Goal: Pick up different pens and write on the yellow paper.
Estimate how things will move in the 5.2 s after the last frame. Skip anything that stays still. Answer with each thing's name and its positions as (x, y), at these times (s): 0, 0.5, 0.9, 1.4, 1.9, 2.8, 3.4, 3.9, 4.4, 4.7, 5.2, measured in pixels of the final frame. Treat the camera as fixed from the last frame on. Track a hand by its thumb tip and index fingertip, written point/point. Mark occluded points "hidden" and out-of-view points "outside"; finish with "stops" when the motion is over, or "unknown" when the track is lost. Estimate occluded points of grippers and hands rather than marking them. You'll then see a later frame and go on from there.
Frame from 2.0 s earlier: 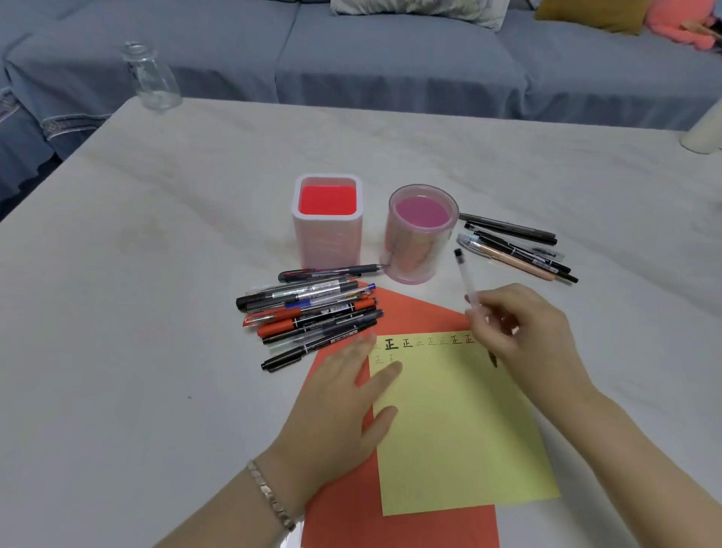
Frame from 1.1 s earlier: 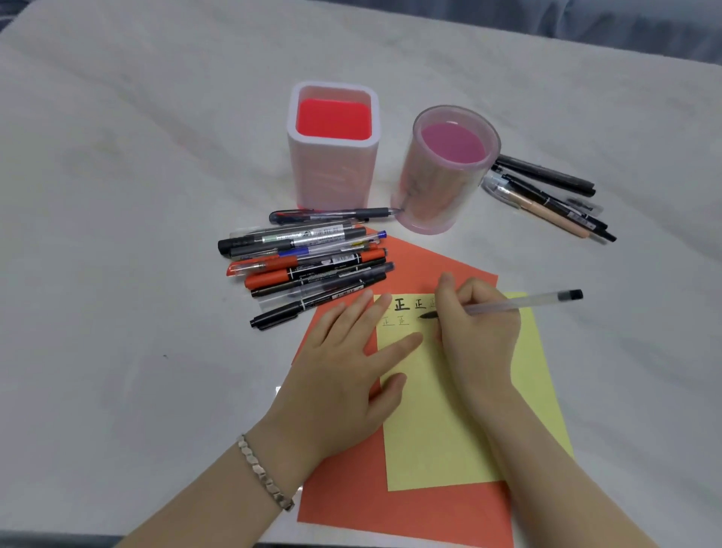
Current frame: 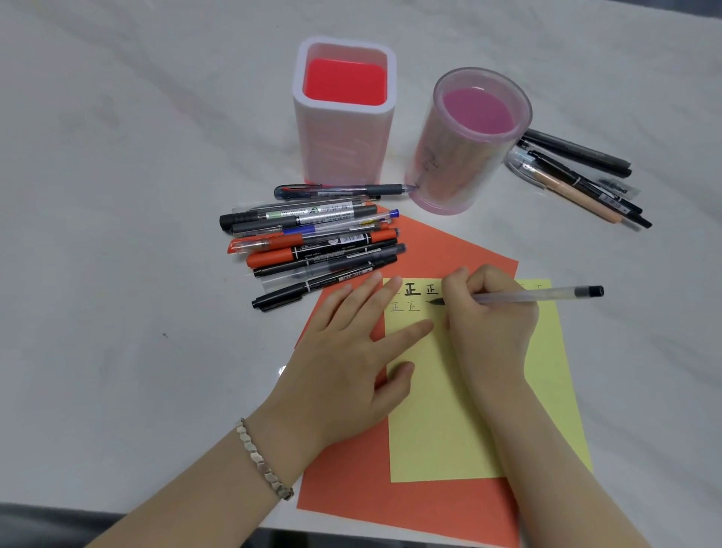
clear gel pen with black ends: (516, 296) (516, 297) (515, 295) (513, 296) (550, 297) hidden hidden hidden (578, 541) (578, 541) hidden
peach fountain pen: (565, 190) (565, 190) (565, 190) (565, 190) (565, 190) (565, 190) (557, 201) (609, 327) (540, 312) (615, 295) (570, 276)
left hand: (407, 358)/(424, 323) (408, 358)/(424, 321) (408, 358)/(424, 321) (407, 357)/(426, 321) (406, 359)/(424, 324) (339, 217)/(350, 210) (387, 241)/(395, 227) (558, 299)/(542, 292) (519, 327)/(534, 347) (443, 266)/(436, 259) (349, 256)/(353, 231)
right hand: (457, 271)/(467, 311) (456, 277)/(468, 313) (455, 275)/(467, 313) (451, 276)/(466, 313) (482, 258)/(484, 296) (553, 270)/(533, 246) (572, 208)/(583, 210) (604, 324)/(617, 339) (496, 275)/(537, 317) (579, 261)/(608, 294) (541, 240)/(522, 251)

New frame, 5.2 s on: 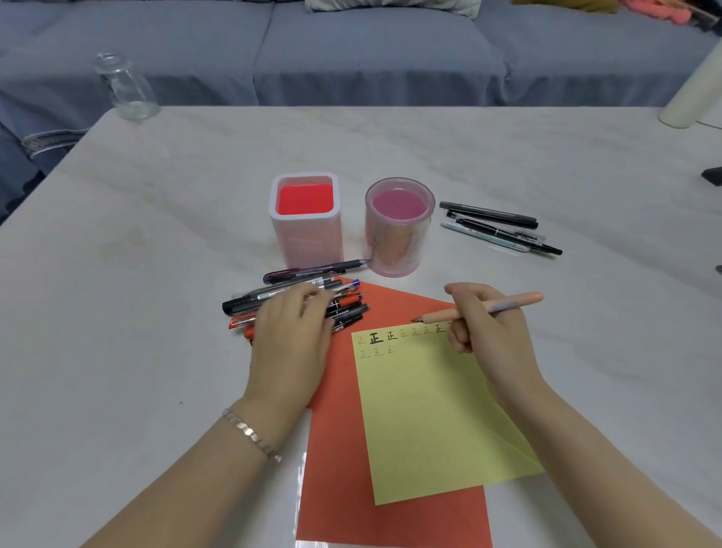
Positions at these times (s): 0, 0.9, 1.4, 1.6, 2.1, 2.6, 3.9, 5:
peach fountain pen: (478, 308) (454, 327) (455, 332) (455, 331) (452, 331) (456, 331) (456, 332) (481, 335)
left hand: (322, 319)/(323, 300) (396, 396)/(403, 364) (396, 397)/(403, 364) (395, 396)/(402, 364) (395, 398)/(402, 365) (396, 396)/(402, 365) (395, 397)/(402, 364) (342, 357)/(349, 337)
right hand: (452, 286)/(441, 296) (409, 307)/(429, 332) (420, 319)/(433, 341) (422, 320)/(435, 340) (419, 320)/(432, 342) (425, 322)/(436, 341) (425, 327)/(438, 344) (427, 314)/(449, 337)

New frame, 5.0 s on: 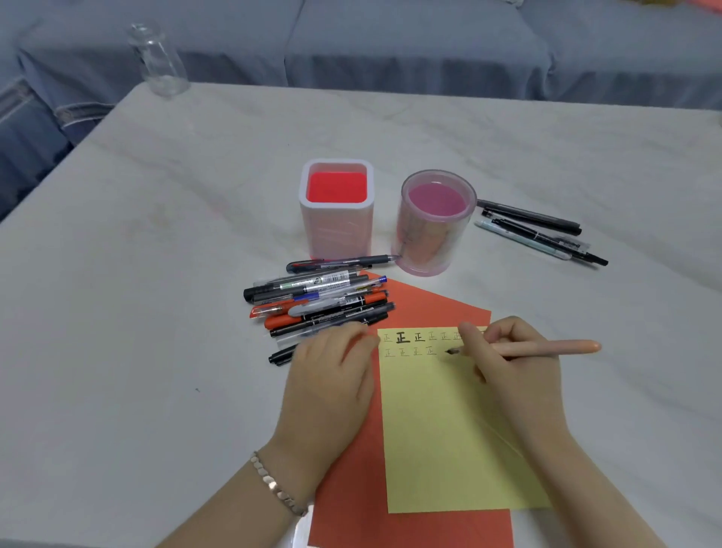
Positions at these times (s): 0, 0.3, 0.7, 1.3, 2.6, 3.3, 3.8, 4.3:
peach fountain pen: (522, 349) (540, 348) (546, 334) (530, 328) (441, 293) (311, 267) stops
clear fountain pen cap with gray clip: (314, 306) (332, 302) (377, 314) (445, 337) hidden (272, 271) stops
light blue pen: (522, 241) (522, 241) (522, 241) (522, 241) (522, 241) (522, 241) (522, 257) (547, 314)
clear pen cap with white clip: (490, 228) (490, 228) (490, 228) (490, 228) (490, 228) (490, 228) (498, 243) hidden
left hand: (365, 358)/(373, 337) (315, 319)/(315, 295) (381, 317)/(391, 304) (460, 348)/(467, 334) (422, 300)/(412, 299) (378, 304)/(389, 288) (395, 326)/(406, 314) (497, 328)/(510, 316)
right hand: (461, 321)/(484, 347) (466, 320)/(495, 348) (498, 297)/(493, 329) (477, 292)/(498, 339) (423, 265)/(423, 302) (547, 249)/(534, 241) (535, 267)/(531, 258) (482, 304)/(506, 325)

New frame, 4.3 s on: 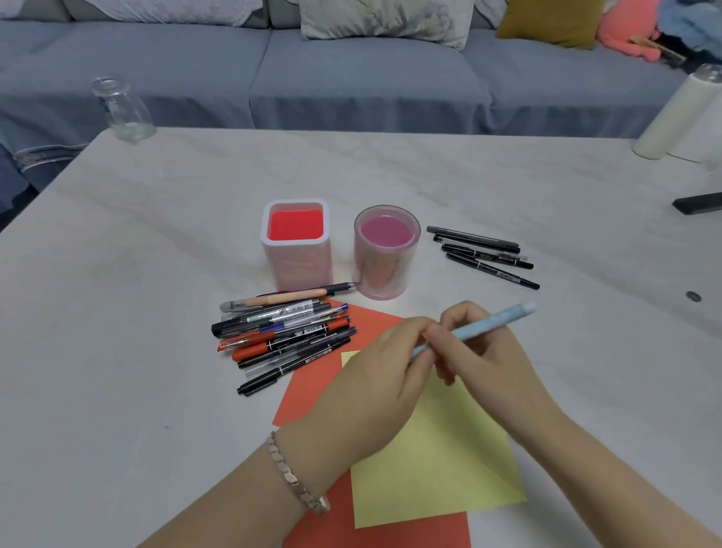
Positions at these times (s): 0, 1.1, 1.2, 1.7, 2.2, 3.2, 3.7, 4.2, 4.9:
light blue pen: (474, 329) (464, 354) (466, 355) (454, 347) (437, 346) (455, 362) (457, 364) (486, 366) (455, 370)
clear pen cap with white clip: hidden hidden hidden (305, 375) (305, 375) (305, 375) (305, 375) (305, 375) (340, 384)
left hand: (436, 344)/(447, 333) (322, 374)/(317, 361) (342, 378)/(343, 360) (390, 415)/(396, 384) (391, 415)/(400, 385) (391, 416)/(397, 394) (389, 416)/(398, 396) (373, 397)/(379, 369) (355, 375)/(367, 364)
right hand: (423, 324)/(443, 341) (438, 331)/(427, 350) (441, 328)/(425, 347) (421, 322)/(445, 362) (421, 333)/(433, 360) (423, 349)/(433, 357) (430, 368)/(432, 374) (450, 360)/(459, 366) (424, 345)/(425, 357)

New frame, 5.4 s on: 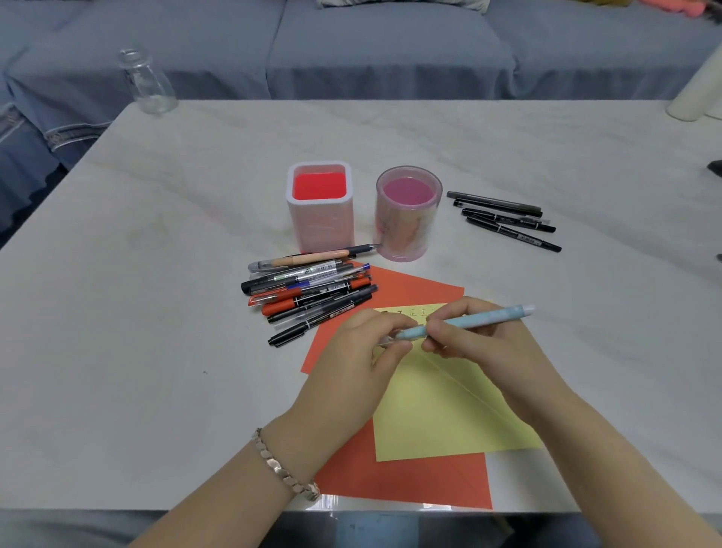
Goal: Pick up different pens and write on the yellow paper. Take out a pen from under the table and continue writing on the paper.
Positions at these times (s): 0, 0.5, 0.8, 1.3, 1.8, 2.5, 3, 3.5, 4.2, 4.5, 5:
clear gel pen with black ends: hidden hidden hidden hidden hidden hidden hidden (414, 528) (419, 490) (423, 511) outside
light blue pen: (465, 322) (410, 305) (242, 326) outside hidden hidden hidden hidden hidden hidden hidden
clear pen cap with white clip: (391, 338) (277, 361) (184, 381) hidden hidden hidden hidden hidden hidden hidden hidden
left hand: (407, 338)/(420, 324) (373, 326)/(376, 359) (215, 346)/(216, 377) outside outside (326, 307)/(328, 314) (335, 497)/(338, 512) outside outside outside (438, 539)/(438, 512)
right hand: (424, 319)/(426, 328) (384, 288)/(392, 328) (231, 304)/(231, 344) outside outside (359, 328)/(362, 335) (410, 479)/(403, 491) outside/(446, 536) (436, 497)/(428, 484) (438, 517)/(435, 517) outside

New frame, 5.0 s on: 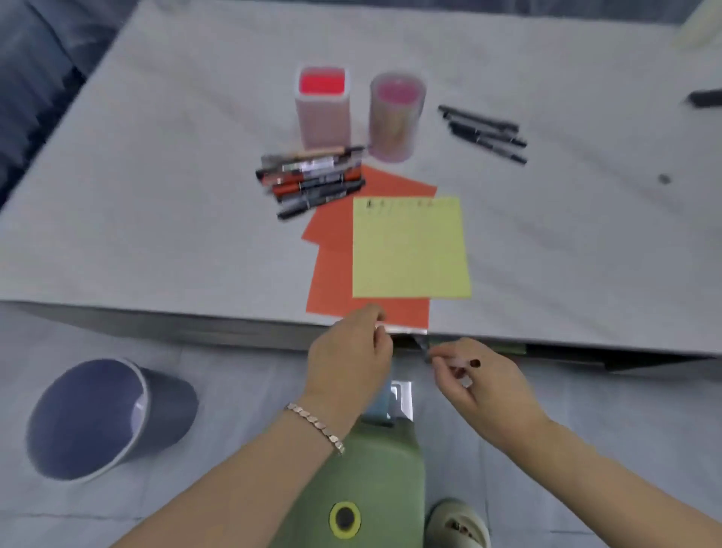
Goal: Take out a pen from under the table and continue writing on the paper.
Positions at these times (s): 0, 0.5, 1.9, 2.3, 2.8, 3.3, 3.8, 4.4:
clear gel pen with black ends: (450, 360) (487, 85) (317, 165) stops
black twin-tip marker: (490, 146) (490, 146) (490, 146) (487, 152) (469, 136) (474, 132) (497, 186) (452, 190)
black marker cap: (463, 134) (463, 134) hidden (464, 142) hidden hidden hidden (353, 197)
left hand: (382, 318)/(385, 310) (379, 221)/(373, 184) (373, 238)/(369, 219) (382, 242)/(366, 230) (432, 136)/(432, 131) (434, 152)/(436, 156) (362, 210)/(374, 200) (393, 249)/(402, 229)
right hand: (431, 359)/(423, 363) (462, 97)/(450, 101) (427, 139)/(425, 140) (512, 161)/(510, 157) (486, 130)/(471, 134) (429, 125)/(442, 148) (469, 169)/(453, 175) (418, 173)/(424, 200)

